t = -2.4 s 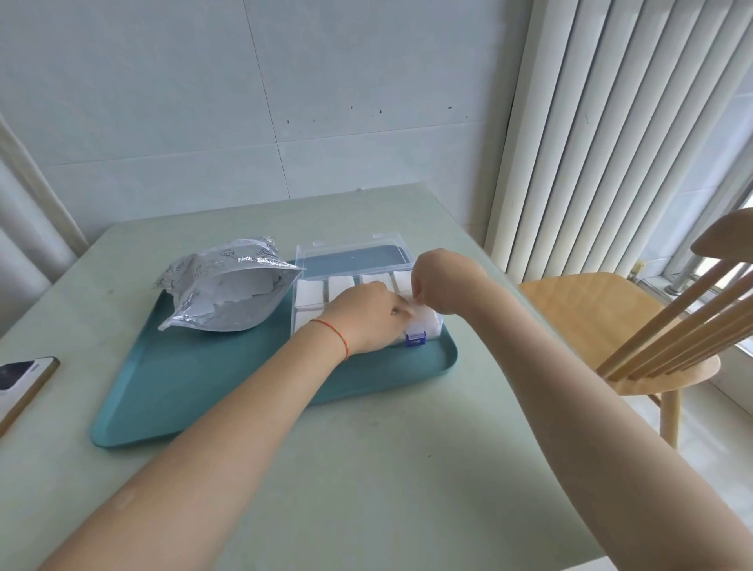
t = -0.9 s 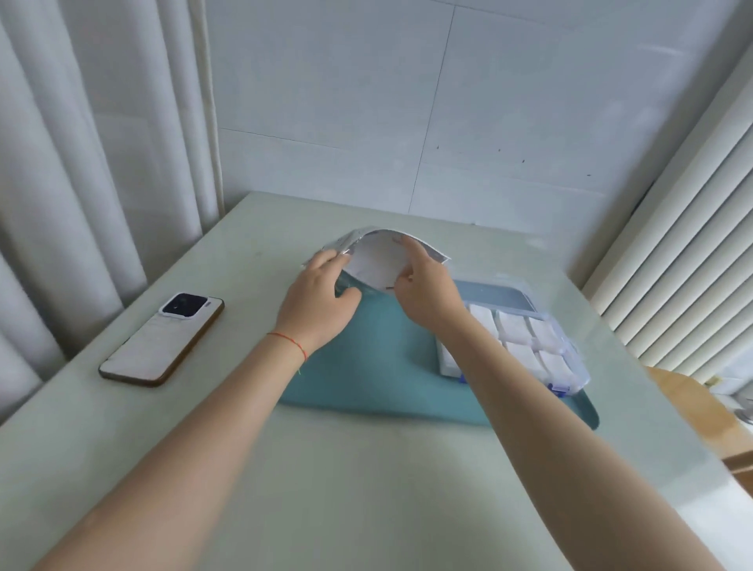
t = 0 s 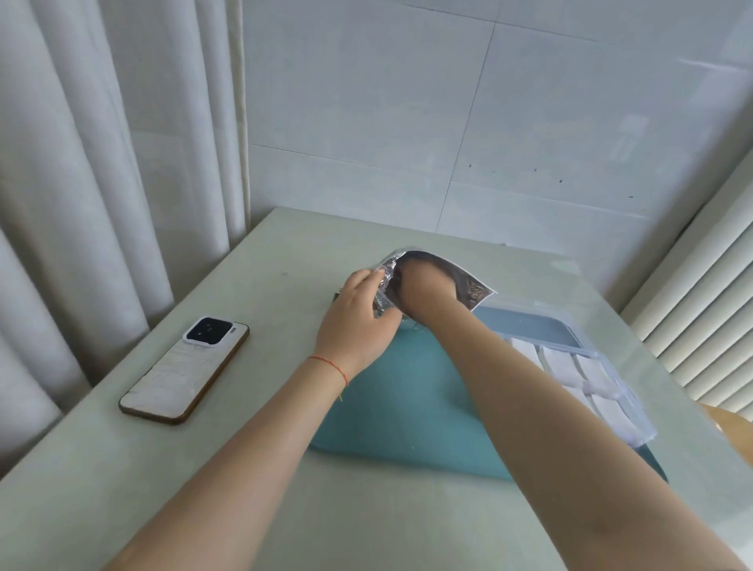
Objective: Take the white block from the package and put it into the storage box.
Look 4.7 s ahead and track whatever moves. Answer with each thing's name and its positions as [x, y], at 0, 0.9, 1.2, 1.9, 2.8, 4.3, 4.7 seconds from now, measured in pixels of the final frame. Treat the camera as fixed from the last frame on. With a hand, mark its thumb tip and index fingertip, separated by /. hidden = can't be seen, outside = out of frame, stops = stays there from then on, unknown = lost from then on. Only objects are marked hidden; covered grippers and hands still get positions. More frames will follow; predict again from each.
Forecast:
silver foil pouch: [426, 280] [432, 280] [424, 282] [412, 306] stops
white square pads: hidden hidden hidden [468, 352] [475, 352] [617, 392] [618, 419]
left hand: [388, 307]/[386, 270] [392, 308]/[391, 270] [391, 308]/[386, 271] [441, 334]/[446, 357] [456, 346]/[472, 348] [587, 375]/[590, 383] [596, 394]/[611, 398]
right hand: [401, 282]/[407, 292] [396, 284]/[402, 296] [408, 290]/[413, 295] [467, 370]/[487, 373] [467, 338]/[481, 350] [620, 376]/[623, 383] [622, 393]/[610, 391]

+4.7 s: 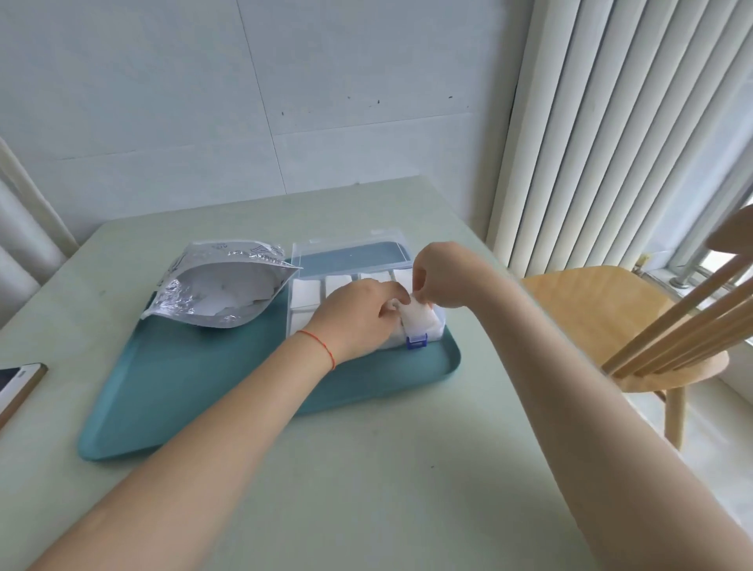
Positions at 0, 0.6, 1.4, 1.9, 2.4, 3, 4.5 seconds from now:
silver foil pouch: [221, 284] [221, 284] [226, 256] [219, 254] [211, 257] [202, 257] [188, 279]
left hand: [388, 301]/[409, 300] [315, 278]/[333, 285] [161, 286]/[169, 254] [160, 276]/[173, 255] [159, 278]/[175, 256] [155, 276]/[168, 253] [155, 313]/[155, 332]
right hand: [425, 291]/[419, 292] [366, 262]/[371, 263] [239, 273]/[251, 257] [232, 273]/[246, 265] [235, 272]/[252, 245] [236, 255]/[231, 264] [205, 309]/[221, 309]

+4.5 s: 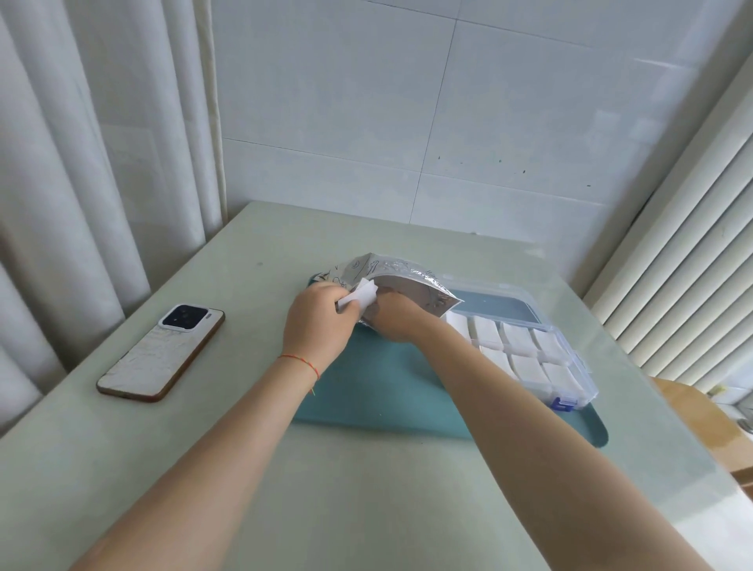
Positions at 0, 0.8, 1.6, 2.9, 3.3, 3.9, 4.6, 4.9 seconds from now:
silver foil pouch: [394, 286] [394, 283] [374, 287] stops
white square pads: [360, 294] [368, 285] [441, 337] [434, 307] [443, 316] [439, 308] [435, 325] [429, 328]
left hand: [348, 304]/[337, 320] [354, 294]/[336, 301] [419, 333]/[433, 332] [423, 290]/[439, 296] [435, 289]/[467, 306] [443, 279]/[463, 293] [460, 299]/[466, 292] [455, 312]/[456, 301]
right hand: [365, 311]/[373, 314] [398, 287]/[392, 285] [453, 342]/[454, 346] [453, 311]/[459, 310] [450, 305]/[463, 294] [426, 341]/[445, 310] [424, 343]/[428, 267] [422, 347]/[421, 272]

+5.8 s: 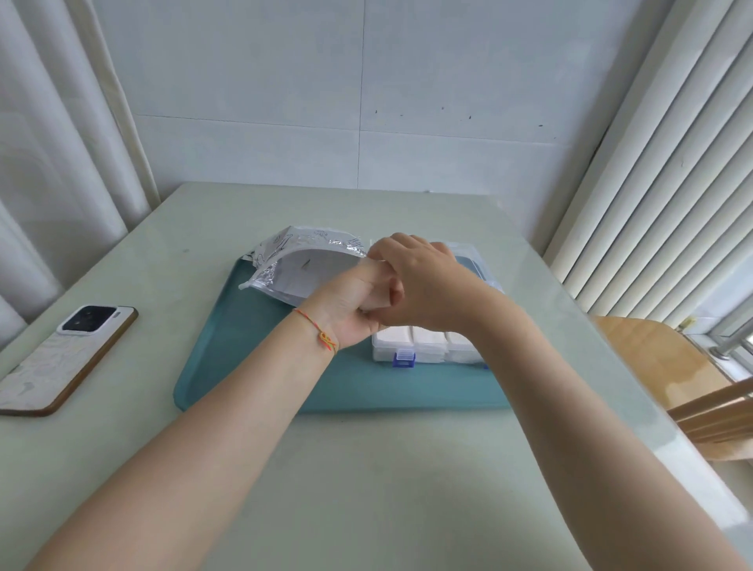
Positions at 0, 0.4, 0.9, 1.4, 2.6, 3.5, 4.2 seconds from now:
silver foil pouch: [304, 263] [304, 263] [304, 263] [304, 263] [304, 263] [321, 258] [332, 252]
white square pads: [376, 295] [431, 298] [462, 280] [496, 286] [514, 340] [490, 334] [490, 334]
left hand: [411, 271]/[407, 265] [464, 283]/[458, 270] [490, 295]/[483, 282] [496, 303]/[493, 293] [490, 327]/[492, 350] [272, 263]/[282, 235] [283, 245]/[301, 222]
right hand: [367, 307]/[371, 260] [438, 304]/[411, 247] [476, 266]/[450, 249] [496, 264]/[490, 267] [506, 321]/[514, 310] [348, 269]/[340, 251] [338, 278]/[340, 275]

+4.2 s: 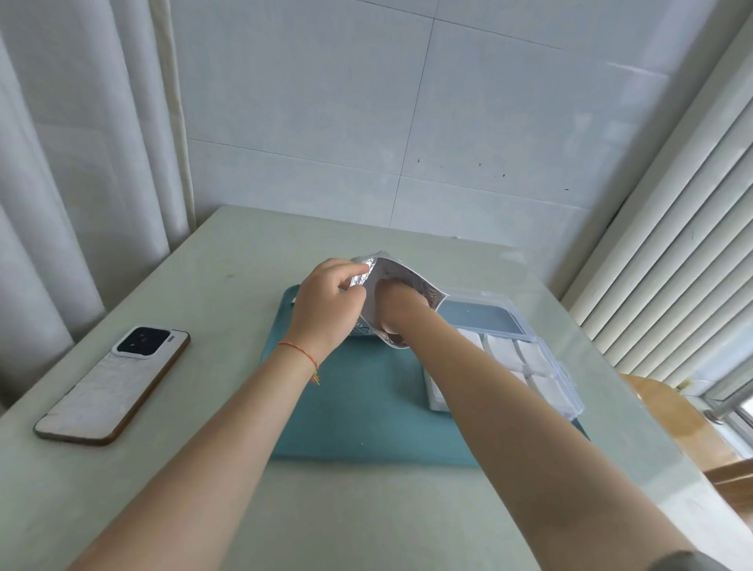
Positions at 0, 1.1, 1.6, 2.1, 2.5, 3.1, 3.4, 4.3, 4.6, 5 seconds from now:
silver foil pouch: [386, 294] [387, 303] [368, 297] stops
white square pads: hidden [423, 322] [462, 326] [459, 333] [419, 336] [433, 338] [439, 354] [441, 340] [438, 335] [437, 333]
left hand: [352, 287]/[370, 266] [375, 290]/[371, 306] [429, 327]/[430, 334] [445, 320]/[460, 328] [397, 316]/[406, 324] [404, 329]/[412, 338] [426, 345]/[440, 345] [434, 339]/[439, 331] [434, 333]/[441, 328] [433, 332]/[442, 328]
right hand: [388, 320]/[390, 317] [436, 318]/[432, 321] [484, 317]/[491, 326] [467, 333]/[477, 344] [448, 336]/[448, 338] [462, 335]/[449, 334] [462, 345]/[447, 338] [431, 355]/[442, 301] [413, 362]/[428, 308] [422, 350]/[427, 308]

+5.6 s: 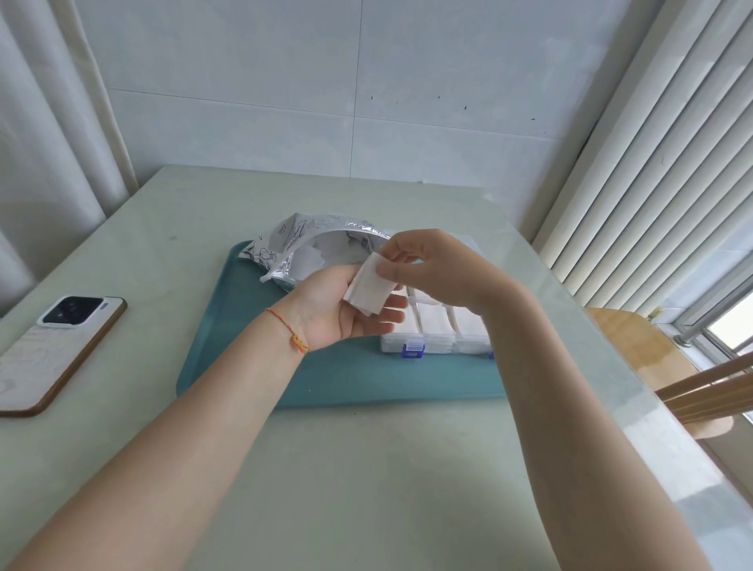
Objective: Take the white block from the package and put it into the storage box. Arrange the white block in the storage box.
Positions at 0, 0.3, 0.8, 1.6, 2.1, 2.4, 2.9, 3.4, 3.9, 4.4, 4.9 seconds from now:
silver foil pouch: [318, 245] [318, 245] [318, 245] [318, 245] [318, 245] [318, 245] [318, 245] [319, 251] [330, 239] [326, 221] [332, 223]
white square pads: [371, 284] [367, 292] [356, 286] [476, 284] [502, 320] [508, 330] [506, 332] [498, 327] hidden hidden hidden
left hand: [376, 265]/[402, 289] [369, 238]/[401, 262] [352, 225]/[383, 256] [442, 273]/[452, 286] [482, 307]/[490, 313] [498, 319]/[508, 327] [501, 322]/[506, 333] [358, 245]/[360, 224] [248, 242]/[247, 230] [315, 216]/[310, 197] [288, 196]/[301, 212]
right hand: [379, 267]/[375, 270] [367, 281]/[365, 264] [345, 316]/[364, 269] [498, 278]/[483, 266] [508, 298]/[494, 300] [513, 300]/[506, 302] [512, 304]/[498, 298] [458, 252]/[449, 237] [411, 230]/[403, 233] [315, 222]/[308, 186] [288, 191]/[289, 189]

